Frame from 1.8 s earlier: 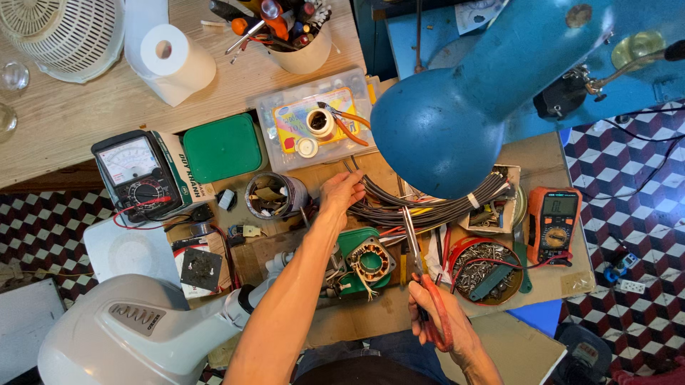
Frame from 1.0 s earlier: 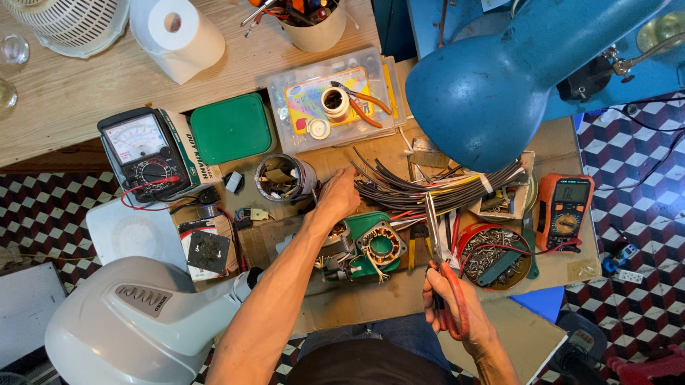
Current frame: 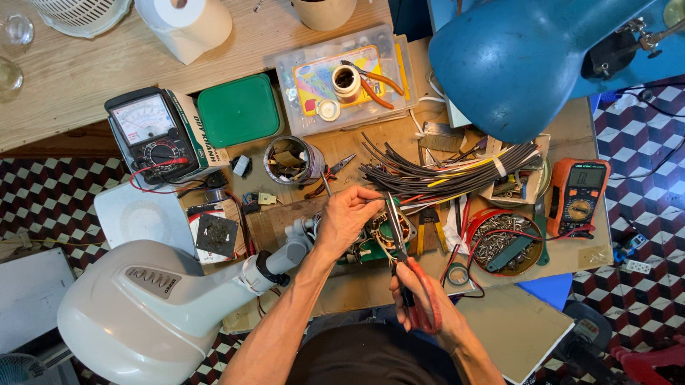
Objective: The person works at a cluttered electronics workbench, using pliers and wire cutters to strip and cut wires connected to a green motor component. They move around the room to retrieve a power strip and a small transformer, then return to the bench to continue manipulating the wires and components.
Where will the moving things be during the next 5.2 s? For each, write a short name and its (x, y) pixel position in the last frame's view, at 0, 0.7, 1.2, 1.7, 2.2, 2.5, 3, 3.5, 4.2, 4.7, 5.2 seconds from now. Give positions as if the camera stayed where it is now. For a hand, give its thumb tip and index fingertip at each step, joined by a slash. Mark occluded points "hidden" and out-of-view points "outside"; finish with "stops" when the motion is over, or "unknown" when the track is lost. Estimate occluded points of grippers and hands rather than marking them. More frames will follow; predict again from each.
red-handled scissors: (405, 260) (406, 264) (404, 262) (401, 260) (415, 267) (412, 257) (410, 255) (411, 256) (411, 255) (434, 259) (420, 236)
left hand: (379, 203)/(378, 199) (375, 208)/(379, 202) (377, 209)/(381, 200) (378, 199)/(386, 197) (379, 194)/(377, 193) (380, 196)/(378, 183) (380, 194)/(376, 179) (385, 203)/(383, 194) (383, 200)/(385, 195) (366, 174)/(377, 171) (383, 184)/(382, 173)
right hand: (402, 268)/(393, 286) (399, 272)/(397, 290) (396, 273)/(395, 291) (397, 269)/(393, 289) (414, 276)/(403, 296) (410, 263)/(404, 288) (406, 263)/(402, 285) (401, 264)/(405, 285) (402, 263)/(400, 286) (433, 266)/(428, 289) (415, 240)/(414, 268)

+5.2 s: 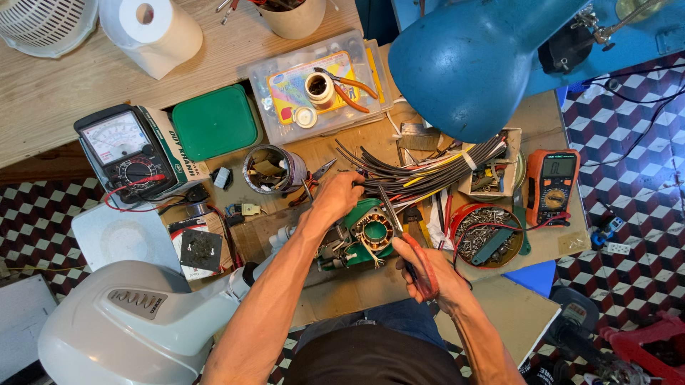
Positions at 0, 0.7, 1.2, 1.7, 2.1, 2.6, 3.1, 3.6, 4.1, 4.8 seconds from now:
red-handled scissors: (402, 236) (407, 244) (402, 237) (404, 239) (404, 239) (428, 234) (416, 235) stops
left hand: (364, 187)/(363, 175) (371, 194)/(368, 187) (375, 202)/(372, 191) (378, 196)/(379, 193) (378, 196)/(380, 194) (313, 169)/(318, 161) (280, 114)/(281, 110) (295, 100)/(298, 76) (287, 107)/(284, 70) (325, 143)/(327, 140)
right hand: (398, 241)/(400, 268) (407, 247)/(402, 277) (401, 243)/(400, 270) (402, 245)/(399, 271) (401, 247)/(400, 273) (425, 241)/(419, 260) (417, 247)/(417, 271) (422, 249)/(420, 265) (418, 249)/(417, 269) (415, 243)/(413, 267)

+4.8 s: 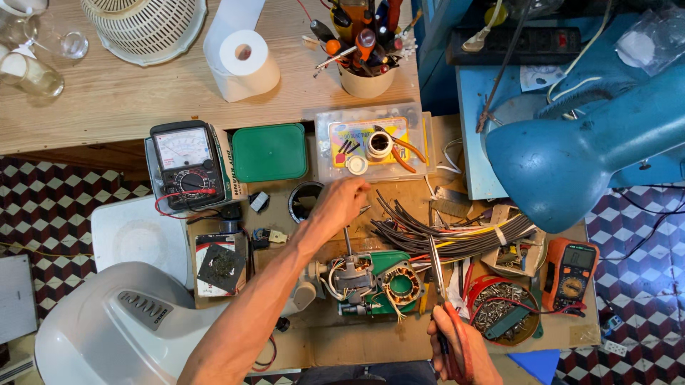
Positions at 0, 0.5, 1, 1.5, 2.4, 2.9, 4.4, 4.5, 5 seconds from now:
red-handled scissors: (442, 297) (443, 297) (418, 273) (405, 281) (404, 303) (402, 310) (415, 320) stops
thin short sleeving piece: hidden hidden hidden (379, 228) (371, 239) (371, 242) stops
left hand: (361, 196)/(362, 193) (384, 192)/(364, 201) (386, 205)/(383, 202) (379, 233)/(376, 227) (374, 244)/(373, 240) (372, 249)/(373, 245) stops
right hand: (437, 308)/(431, 332) (435, 310)/(429, 332) (420, 279)/(403, 301) (402, 291)/(391, 312) (401, 308)/(388, 331) (400, 312)/(383, 335) (404, 319)/(389, 341) (405, 320)/(389, 342) (404, 322)/(386, 327)

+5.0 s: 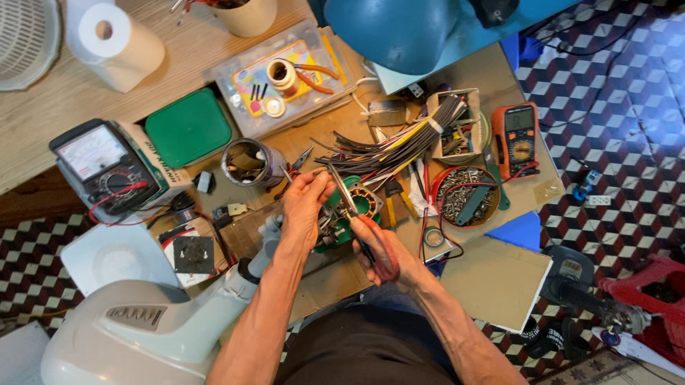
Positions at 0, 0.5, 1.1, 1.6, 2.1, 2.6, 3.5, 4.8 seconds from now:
red-handled scissors: (354, 214) (466, 217) (451, 213) stops
short black heat-shrink tube piece: (253, 92) (253, 92) (253, 92) (253, 92) hidden hidden hidden (195, 81)
thin short sleeving piece: (320, 170) (250, 217) (329, 265) (349, 268) (347, 245) (244, 231) (216, 76) hidden
left hand: (321, 176)/(323, 172) (239, 219)/(238, 221) (331, 268)/(331, 264) (346, 270)/(344, 266) (341, 252)/(344, 249) (244, 240)/(240, 232) (219, 85)/(207, 76) (204, 94)/(198, 93)
right hand: (356, 223)/(347, 237) (450, 228)/(466, 247) (398, 263)/(401, 253) (351, 263)/(350, 262) (353, 243)/(349, 243) (396, 224)/(394, 223) (363, 218)/(369, 217) (262, 131)/(266, 117)

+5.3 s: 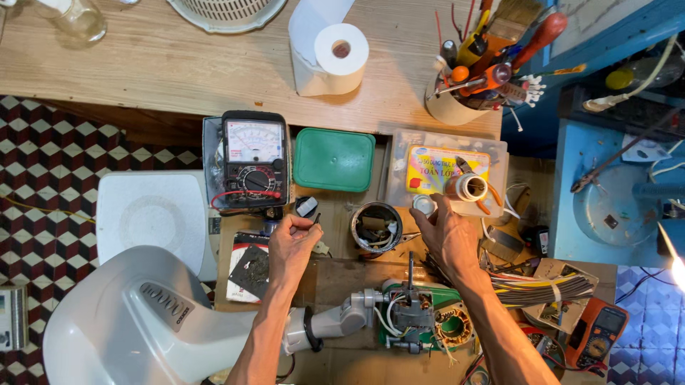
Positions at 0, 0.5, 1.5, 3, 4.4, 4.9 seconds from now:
small white jar lid: (424, 205) (325, 241) (334, 250) stops
short black heat-shrink tube piece: (317, 219) (287, 243) (318, 232) hidden hidden hidden
left hand: (320, 228)/(312, 228) (296, 247)/(290, 249) (318, 231)/(315, 228) outside/(323, 369) outside outside
right hand: (414, 214)/(432, 197) (324, 262)/(331, 231) (406, 358)/(418, 328) outside outside outside

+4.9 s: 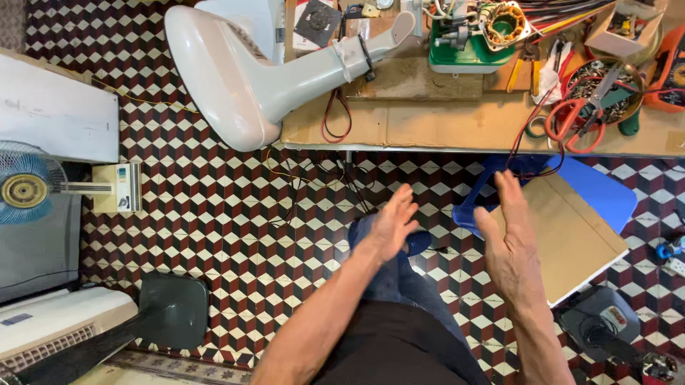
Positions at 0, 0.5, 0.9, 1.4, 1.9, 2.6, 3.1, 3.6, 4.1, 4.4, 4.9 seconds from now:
brown cardboard sheet: (562, 237) (562, 237) (562, 237) (562, 237) (562, 237) (562, 237) (562, 237) (562, 237) (562, 237) (677, 276) (682, 248)
left hand: (408, 191)/(406, 185) (366, 213)/(410, 217) (397, 233)/(409, 226) (448, 206)/(456, 211) (447, 177)/(452, 186) (509, 138)/(511, 145) (516, 140)/(516, 148) (544, 160)/(536, 168) (574, 208)/(563, 199) (626, 235)/(636, 209) (672, 221)/(625, 191)
right hand: (485, 213)/(503, 175) (466, 248)/(473, 235) (454, 301)/(469, 288) (486, 257)/(499, 243) (502, 216)/(506, 208) (545, 256)/(539, 256) (559, 251)/(555, 255) (546, 283)/(538, 290) (574, 306)/(564, 319) (642, 306)/(619, 315) (683, 293)/(652, 294)

